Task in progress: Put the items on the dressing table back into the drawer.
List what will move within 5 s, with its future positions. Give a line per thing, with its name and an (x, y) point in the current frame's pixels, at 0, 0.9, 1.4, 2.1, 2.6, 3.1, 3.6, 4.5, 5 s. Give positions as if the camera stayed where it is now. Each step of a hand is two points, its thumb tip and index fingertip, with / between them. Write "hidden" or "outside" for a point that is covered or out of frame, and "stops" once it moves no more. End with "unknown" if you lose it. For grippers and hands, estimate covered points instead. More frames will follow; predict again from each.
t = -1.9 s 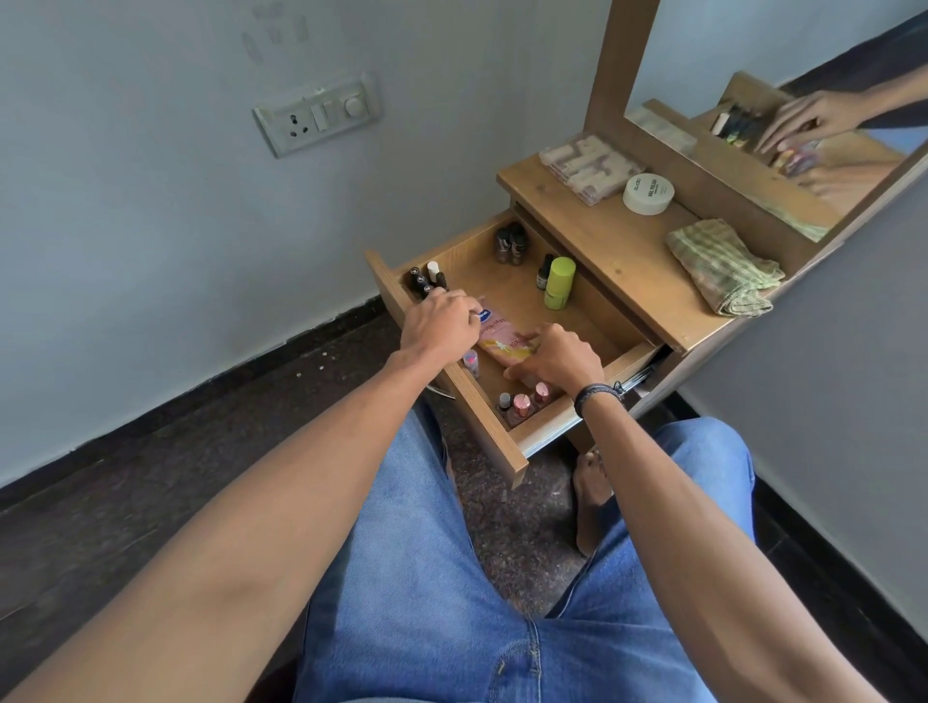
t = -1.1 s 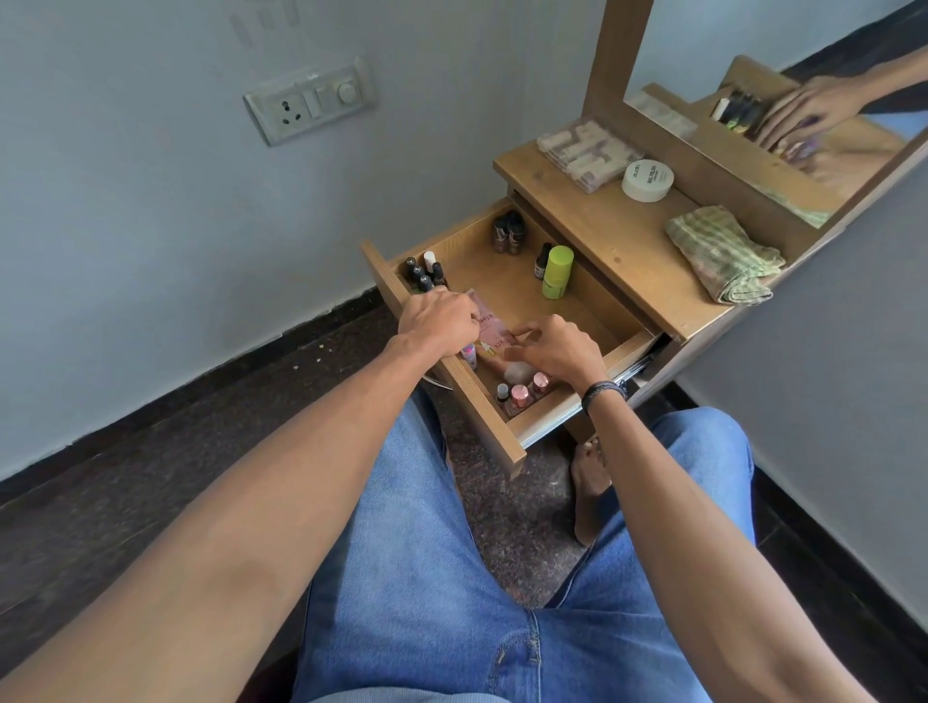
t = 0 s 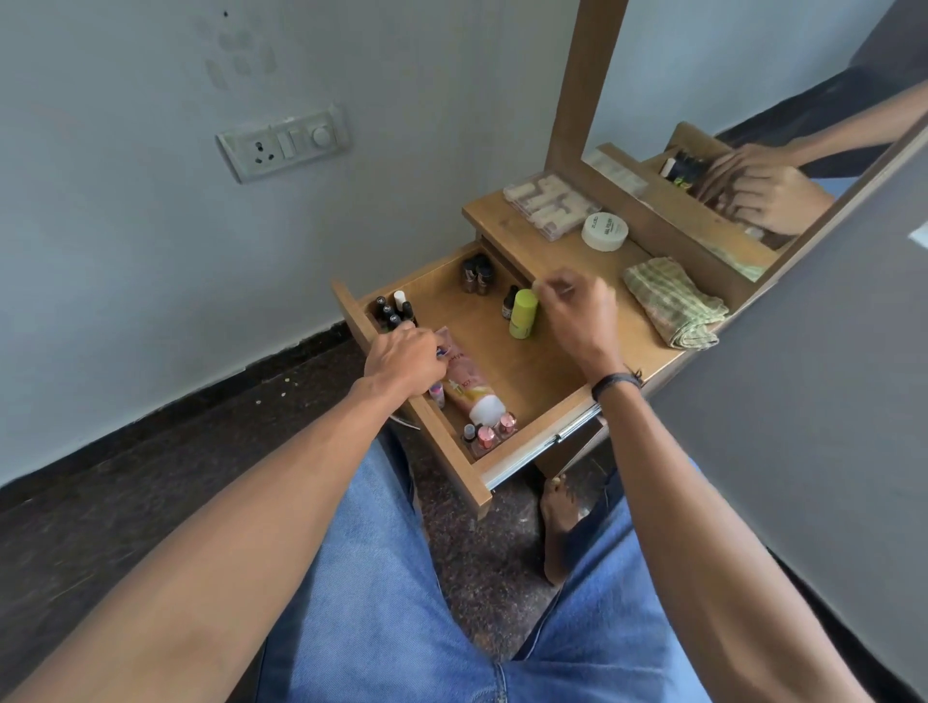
round white cream jar: (605, 230) (607, 230) (604, 234) (515, 298) (480, 327) (477, 317) stops
clear plastic case with beige contents: (551, 204) (551, 204) (551, 204) (551, 204) (551, 204) (551, 204) (551, 204) (554, 204) (544, 224)
left hand: (439, 355)/(434, 342) (572, 255)/(592, 227) (579, 255)/(598, 223) (496, 296)/(497, 283) (465, 329)/(469, 319) (463, 319)/(465, 304) (452, 300)/(462, 273) (532, 201)/(504, 179) (508, 218)/(502, 206)
right hand: (543, 286)/(537, 288) (614, 256)/(628, 229) (598, 259)/(615, 232) (511, 324)/(528, 307) (475, 340)/(491, 326) (486, 332)/(483, 327) (504, 301)/(496, 303) (553, 239)/(573, 219) (545, 258)/(562, 236)

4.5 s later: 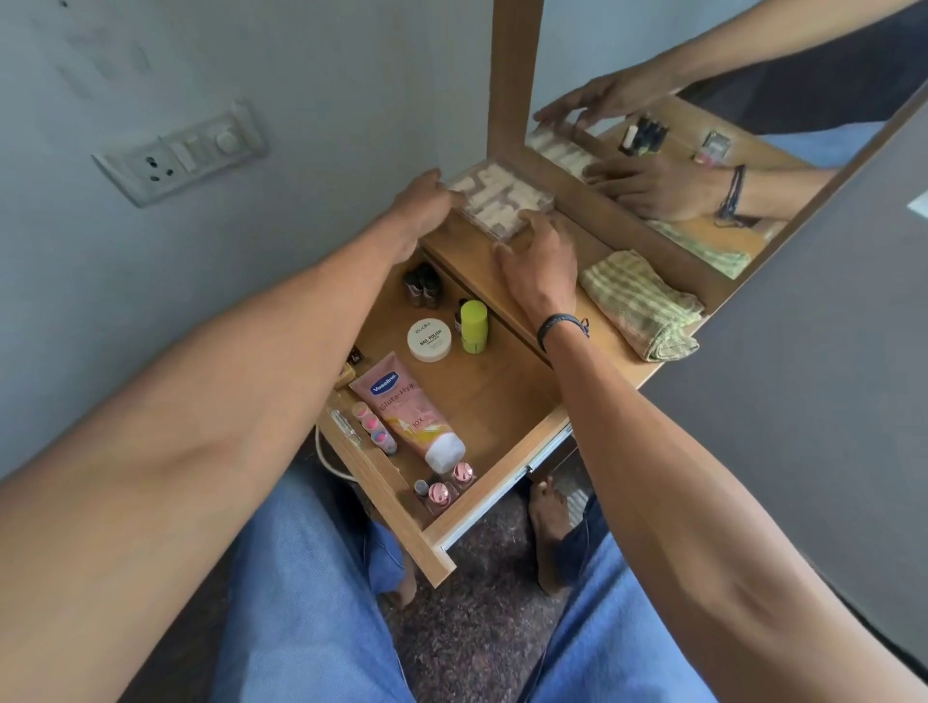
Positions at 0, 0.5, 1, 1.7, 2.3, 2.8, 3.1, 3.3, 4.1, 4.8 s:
clear plastic case with beige contents: (499, 200) (485, 230) (472, 343) (479, 425) (493, 426) (496, 430) (493, 440) (479, 477) stops
left hand: (472, 200)/(439, 176) (445, 225)/(438, 210) (428, 327)/(429, 293) (439, 384)/(439, 360) (451, 387)/(461, 376) (458, 389)/(458, 372) (445, 385)/(459, 362) (417, 391)/(445, 361) (322, 451)/(307, 414) (338, 454)/(320, 417)
right hand: (500, 244)/(522, 216) (490, 271)/(508, 242) (478, 381)/(498, 365) (487, 439)/(500, 419) (522, 437)/(515, 434) (520, 444)/(513, 438) (516, 443)/(514, 439) (501, 443)/(510, 445) (491, 465)/(484, 455) (401, 532)/(398, 510)

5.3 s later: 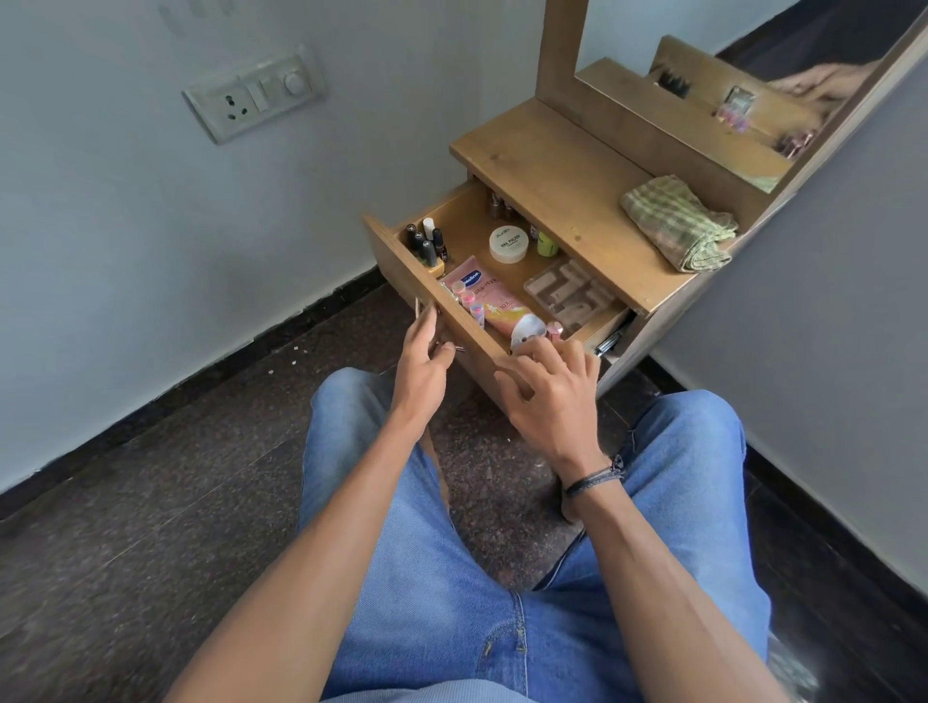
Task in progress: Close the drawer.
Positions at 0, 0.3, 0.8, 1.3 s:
wooden drawer: (445, 315) (469, 293) (514, 254) (539, 245)
left hand: (448, 346)/(430, 303) (478, 322)/(461, 283) (528, 289)/(511, 250) (550, 271)/(543, 236)
right hand: (503, 371)/(502, 362) (537, 346)/(535, 344) (595, 306)/(590, 301) (628, 294)/(624, 271)

